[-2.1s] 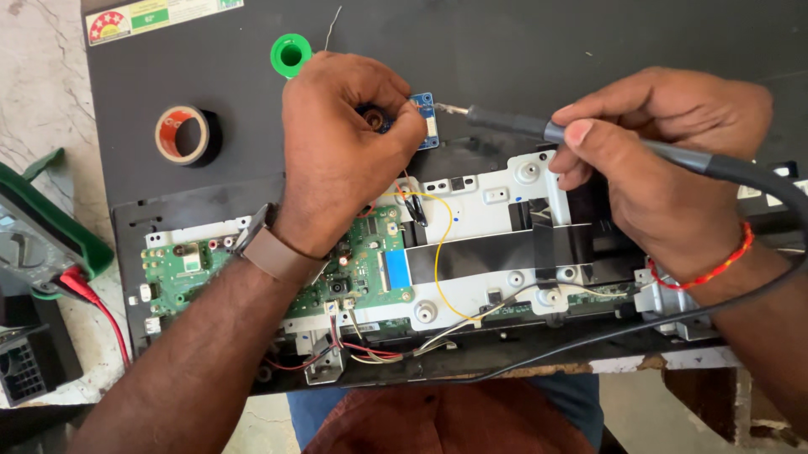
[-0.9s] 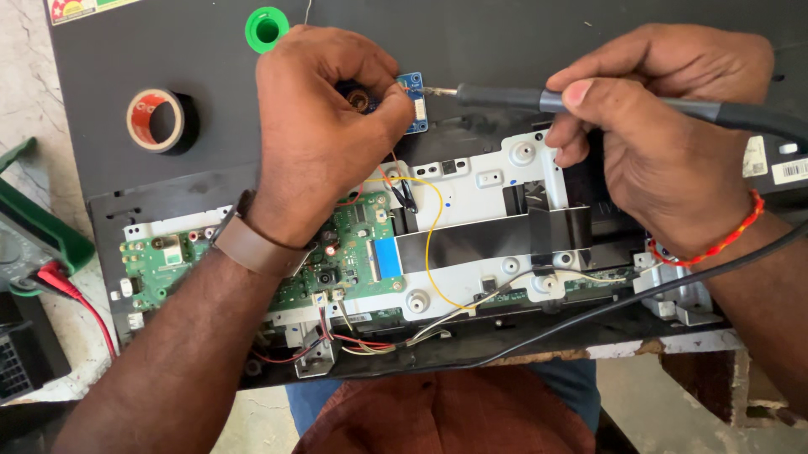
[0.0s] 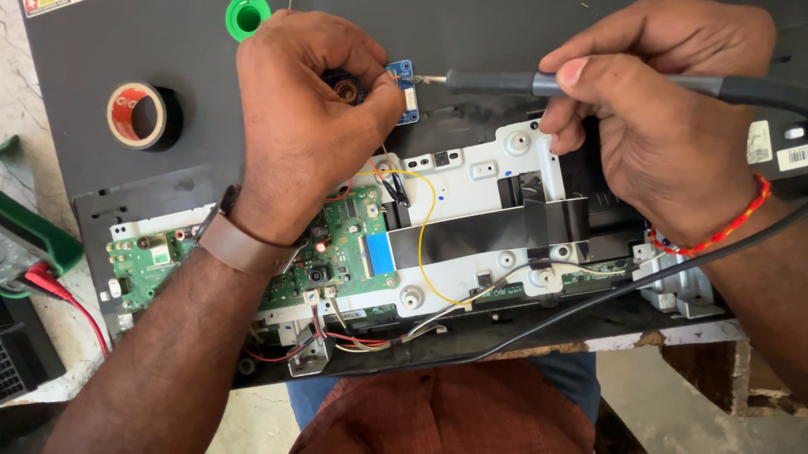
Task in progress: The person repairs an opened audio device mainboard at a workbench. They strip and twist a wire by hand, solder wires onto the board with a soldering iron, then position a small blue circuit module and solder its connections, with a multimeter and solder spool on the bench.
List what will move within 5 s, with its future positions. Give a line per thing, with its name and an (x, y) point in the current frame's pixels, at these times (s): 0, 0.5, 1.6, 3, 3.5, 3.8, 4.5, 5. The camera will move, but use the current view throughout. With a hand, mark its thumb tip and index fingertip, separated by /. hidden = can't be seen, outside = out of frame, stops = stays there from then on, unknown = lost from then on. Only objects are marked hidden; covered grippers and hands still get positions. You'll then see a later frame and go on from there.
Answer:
soldering iron: (545, 84) (548, 78) (555, 76) (572, 54) (572, 54) (573, 54) (612, 13) (614, 15)
thin orange-red wire: (385, 151) (386, 151) (385, 152) (388, 155) (390, 91) (390, 92) (355, 140) (355, 140)
left hand: (368, 86)/(368, 89) (368, 86)/(370, 88) (377, 78)/(375, 81) (383, 95)/(372, 90) (376, 109)/(368, 115) (380, 113)/(366, 120) (221, 212)/(250, 186) (237, 308)/(265, 269)
right hand: (576, 55)/(560, 65) (589, 50)/(564, 65) (600, 47)/(580, 65) (618, 34)/(602, 42) (613, 37)/(594, 44) (619, 37)/(595, 39) (660, 23)/(644, 26) (662, 23)/(652, 25)

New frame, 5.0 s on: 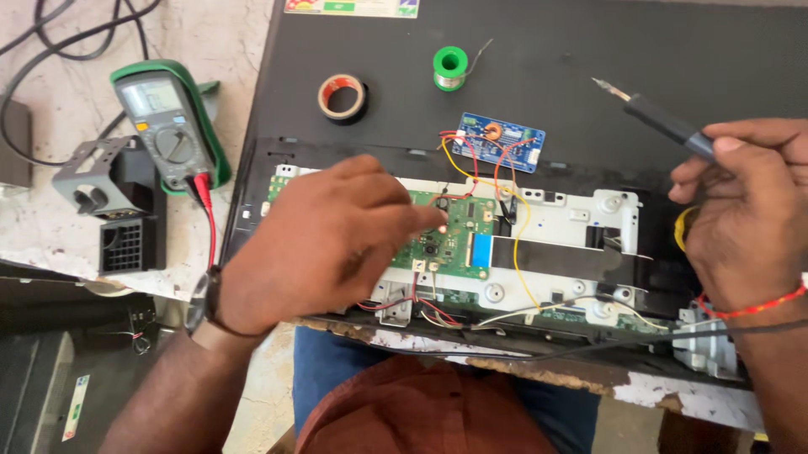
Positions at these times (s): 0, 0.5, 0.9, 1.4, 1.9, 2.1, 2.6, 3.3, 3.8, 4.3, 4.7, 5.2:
soldering iron: (697, 143) (705, 139) (717, 132) (711, 135) (709, 137) (706, 137) (701, 137) (696, 140) (676, 148) (653, 172) (643, 176) (641, 176)
thin dark wire: hidden hidden hidden (484, 142) (483, 139) (474, 133) (495, 122) (528, 103) (532, 116) (526, 128) stops
left hand: (399, 240)/(436, 217) (444, 166)/(470, 148) (451, 89)/(482, 75) (467, 142)/(467, 136) (463, 141)/(472, 129) (463, 137)/(475, 133) (500, 143)/(506, 125) (518, 111)/(525, 101) (525, 115)/(521, 111) (518, 129)/(511, 127) stops
right hand: (731, 158)/(723, 157) (740, 142)/(732, 147) (753, 136)/(740, 138) (747, 141)/(736, 141) (747, 135)/(731, 136) (745, 135)/(728, 135) (736, 140)/(719, 136) (731, 139)/(710, 143) (706, 148)/(687, 145) (682, 168)/(665, 170) (668, 169)/(655, 174) (667, 167)/(651, 172)

